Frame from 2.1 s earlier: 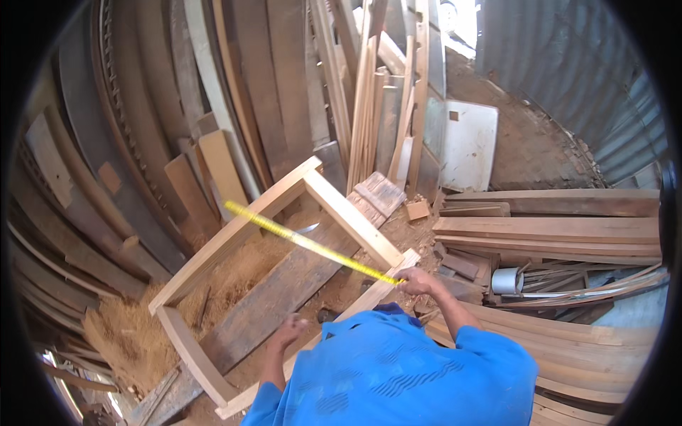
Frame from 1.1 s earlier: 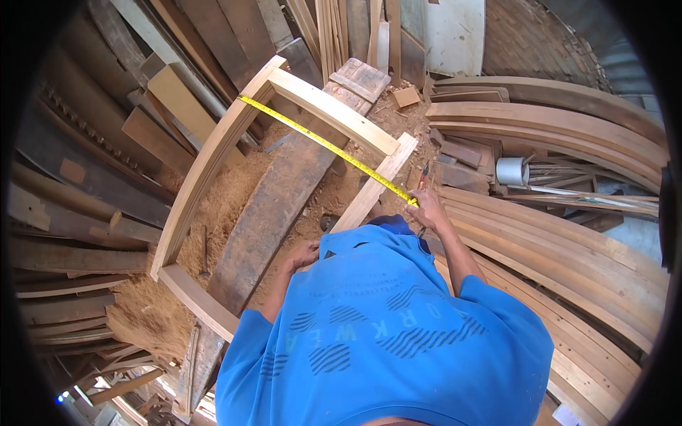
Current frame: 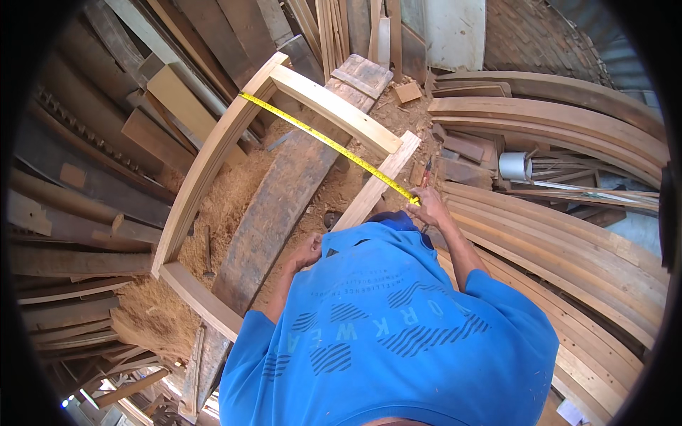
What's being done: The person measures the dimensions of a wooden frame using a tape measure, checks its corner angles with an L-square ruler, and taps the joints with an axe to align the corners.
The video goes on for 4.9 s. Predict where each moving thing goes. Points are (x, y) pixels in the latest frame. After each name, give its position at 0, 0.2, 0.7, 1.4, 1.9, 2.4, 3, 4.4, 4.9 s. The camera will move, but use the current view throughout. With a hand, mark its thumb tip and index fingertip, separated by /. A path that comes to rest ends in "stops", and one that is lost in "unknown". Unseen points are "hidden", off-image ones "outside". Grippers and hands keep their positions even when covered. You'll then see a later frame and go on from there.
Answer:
rectangular wooden frame: (208, 158) (207, 159) (201, 173) (196, 182) (199, 178) (194, 183) (188, 200) (186, 211) (187, 205)
yellow tape measure: (416, 200) (415, 199) (392, 185) (359, 176) (367, 170) (342, 182) (333, 281) (331, 299) (332, 299)
left hand: (327, 243)/(321, 241) (327, 241)/(321, 239) (329, 253)/(320, 244) (325, 267)/(315, 257) (332, 262)/(316, 249) (275, 282)/(247, 293) (263, 336)/(259, 331) (256, 338)/(254, 337) (255, 340)/(250, 337)
right hand: (410, 207)/(412, 192) (409, 205)/(412, 192) (390, 193)/(390, 184) (356, 181)/(353, 176) (364, 175)/(360, 169) (342, 189)/(343, 182) (326, 288)/(331, 275) (322, 306)/(330, 290) (324, 306)/(329, 291)

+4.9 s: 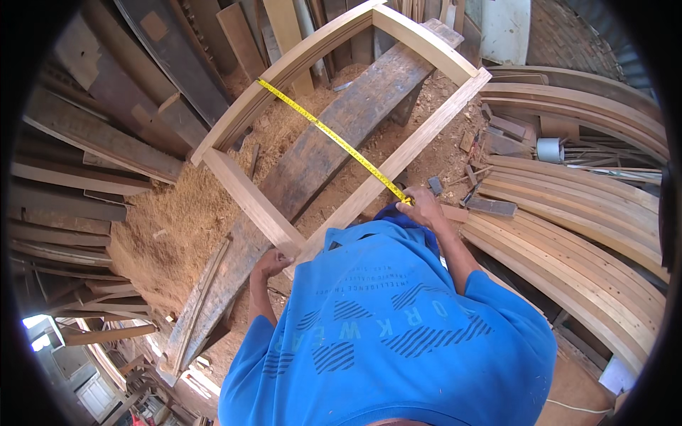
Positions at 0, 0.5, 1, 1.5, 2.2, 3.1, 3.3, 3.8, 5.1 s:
rectangular wooden frame: (273, 79) (273, 78) (272, 78) (275, 75) (286, 63) (280, 68) (294, 56) (305, 48) (313, 42)
yellow tape measure: (408, 201) (408, 202) (406, 203) (404, 174) (401, 101) (378, 99) (393, 77) (441, 36) (445, 58)
left hand: (293, 261)/(284, 261) (294, 261)/(286, 263) (294, 261)/(286, 259) (293, 248)/(288, 247) (307, 240)/(284, 263) (317, 234)/(297, 259) (325, 228)/(304, 247) (361, 191)/(344, 204) (383, 163)/(367, 172)
right hand: (399, 207)/(405, 194) (400, 206)/(405, 194) (398, 208)/(404, 196) (399, 179)/(397, 169) (404, 107)/(398, 102) (382, 102)/(370, 98) (399, 78)/(390, 76) (446, 38)/(434, 35) (449, 61)/(439, 60)

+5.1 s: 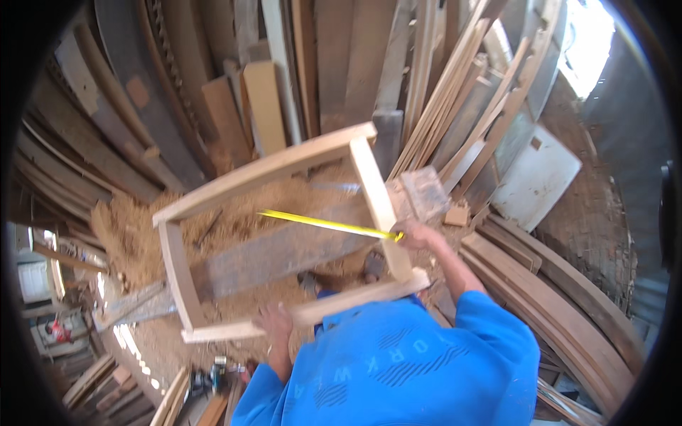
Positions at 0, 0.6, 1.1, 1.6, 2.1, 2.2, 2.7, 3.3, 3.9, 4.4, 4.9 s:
rectangular wooden frame: (261, 173) (256, 175) (254, 170) (259, 170) (258, 171) (259, 169) (258, 174) (252, 171) (193, 174) (115, 247) (174, 257)
yellow tape measure: (399, 235) hidden hidden hidden hidden hidden hidden hidden (390, 214) (381, 192) (375, 217)
left hand: (279, 307)/(266, 304) (283, 309)/(276, 308) (289, 313)/(282, 312) (287, 313)/(280, 313) (283, 309)/(278, 311) (277, 292)/(275, 297) (226, 197)/(238, 211) (218, 182)/(228, 181) (133, 223)/(144, 209) (96, 311)/(91, 275) (128, 314)/(115, 282)
right hand: (399, 242)/(391, 235) (384, 229)/(395, 213) (387, 234)/(403, 227) (375, 214)/(390, 203) (377, 208)/(383, 203) (380, 207)/(384, 202) (380, 211)/(386, 206) (384, 214)/(396, 205) (374, 216)/(395, 201) (359, 192)/(387, 175) (356, 213)/(382, 194)

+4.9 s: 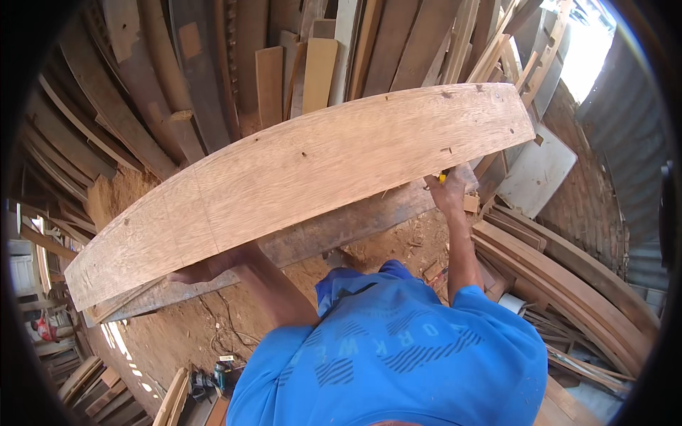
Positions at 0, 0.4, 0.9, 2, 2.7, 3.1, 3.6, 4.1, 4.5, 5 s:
rectangular wooden frame: (298, 176) (398, 301) (369, 378) (300, 310) (271, 330) (271, 330) (271, 330) (271, 330) (270, 328) (297, 312)
yellow tape measure: (442, 178) (476, 238) (480, 241) (436, 234) (371, 261) (331, 301) (403, 264) (377, 273) (379, 270) (402, 248)
left hand: (176, 274)/(152, 233) (233, 366)/(206, 294) (284, 397)/(274, 376) (290, 309)/(296, 297) (276, 304)/(272, 304) (327, 298)/(327, 296) (222, 323)/(223, 322) (309, 292)/(294, 281) (311, 299)/(291, 287) (320, 309)/(320, 290)
right hand: (427, 174)/(447, 159) (476, 204)/(470, 193) (469, 226)/(455, 231) (421, 224)/(421, 223) (360, 264)/(356, 240) (330, 312)/(313, 279) (400, 275)/(394, 266) (373, 282)/(370, 271) (375, 278)/(373, 269) (396, 236)/(397, 234)

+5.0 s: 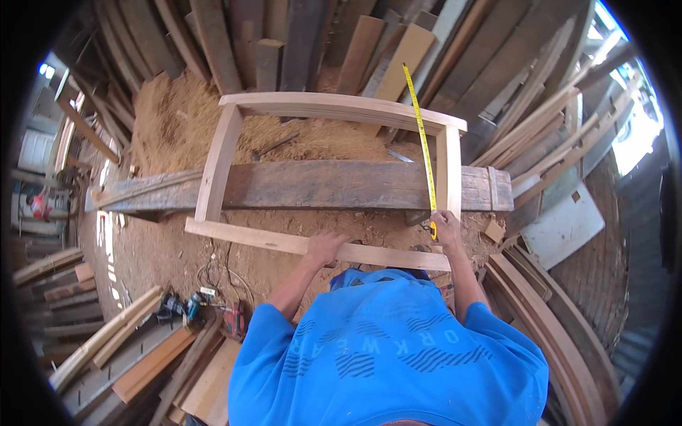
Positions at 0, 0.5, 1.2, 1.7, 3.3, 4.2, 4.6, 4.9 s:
rectangular wooden frame: (314, 247) (342, 253) (364, 252) (365, 253) (354, 252) stops
yellow tape measure: (435, 228) (437, 248) (437, 273) (434, 277) hidden (483, 198) stops
metal L-square ruler: (401, 157) (401, 157) (401, 157) (401, 157) (401, 157) (401, 157) (420, 154) (435, 152)
left hand: (332, 261)/(340, 242) (349, 266)/(356, 244) (345, 265)/(349, 245) (344, 264)/(348, 245) (441, 183)/(424, 170) (406, 174)/(396, 166) (411, 173)/(397, 171) (411, 174)/(399, 171)
right hand: (434, 214)/(434, 214) (436, 243)/(439, 244) (428, 270)/(436, 269) (425, 273)/(434, 271) (470, 184)/(477, 175) (438, 174)/(440, 173) (422, 183)/(425, 183) (419, 184)/(421, 184)

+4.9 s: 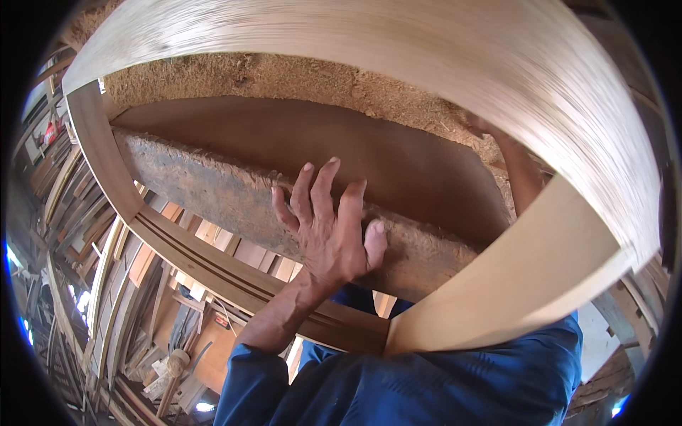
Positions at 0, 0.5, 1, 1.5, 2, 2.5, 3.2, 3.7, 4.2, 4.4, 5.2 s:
rectangular wooden frame: (234, 290) (234, 290) (234, 290) (234, 290) (246, 298) (250, 300) (251, 300) (196, 297) (214, 226) (195, 228) (191, 228)
metal L-square ruler: (526, 124) (577, 204) (637, 330) (364, 277) (414, 296) (412, 291) (418, 293) (224, 310) (139, 169) (138, 167) (127, 165)
left hand: (378, 222)/(358, 187) (377, 208)/(363, 174) (404, 304)/(411, 258) (361, 325)/(369, 310) (367, 315)/(379, 302) (368, 315)/(373, 302) (372, 315)/(381, 302) (270, 333)/(259, 315) (140, 197)/(150, 201) (140, 199)/(148, 199) (141, 194)/(148, 195)
right hand: (473, 114)/(478, 115) (560, 188)/(559, 198) (580, 322)/(577, 311) (443, 384)/(473, 359) (426, 330)/(437, 320) (428, 327)/(440, 315) (431, 324)/(446, 311) (255, 327)/(273, 313) (163, 211)/(168, 200) (161, 206)/(165, 196) (150, 202)/(155, 196)

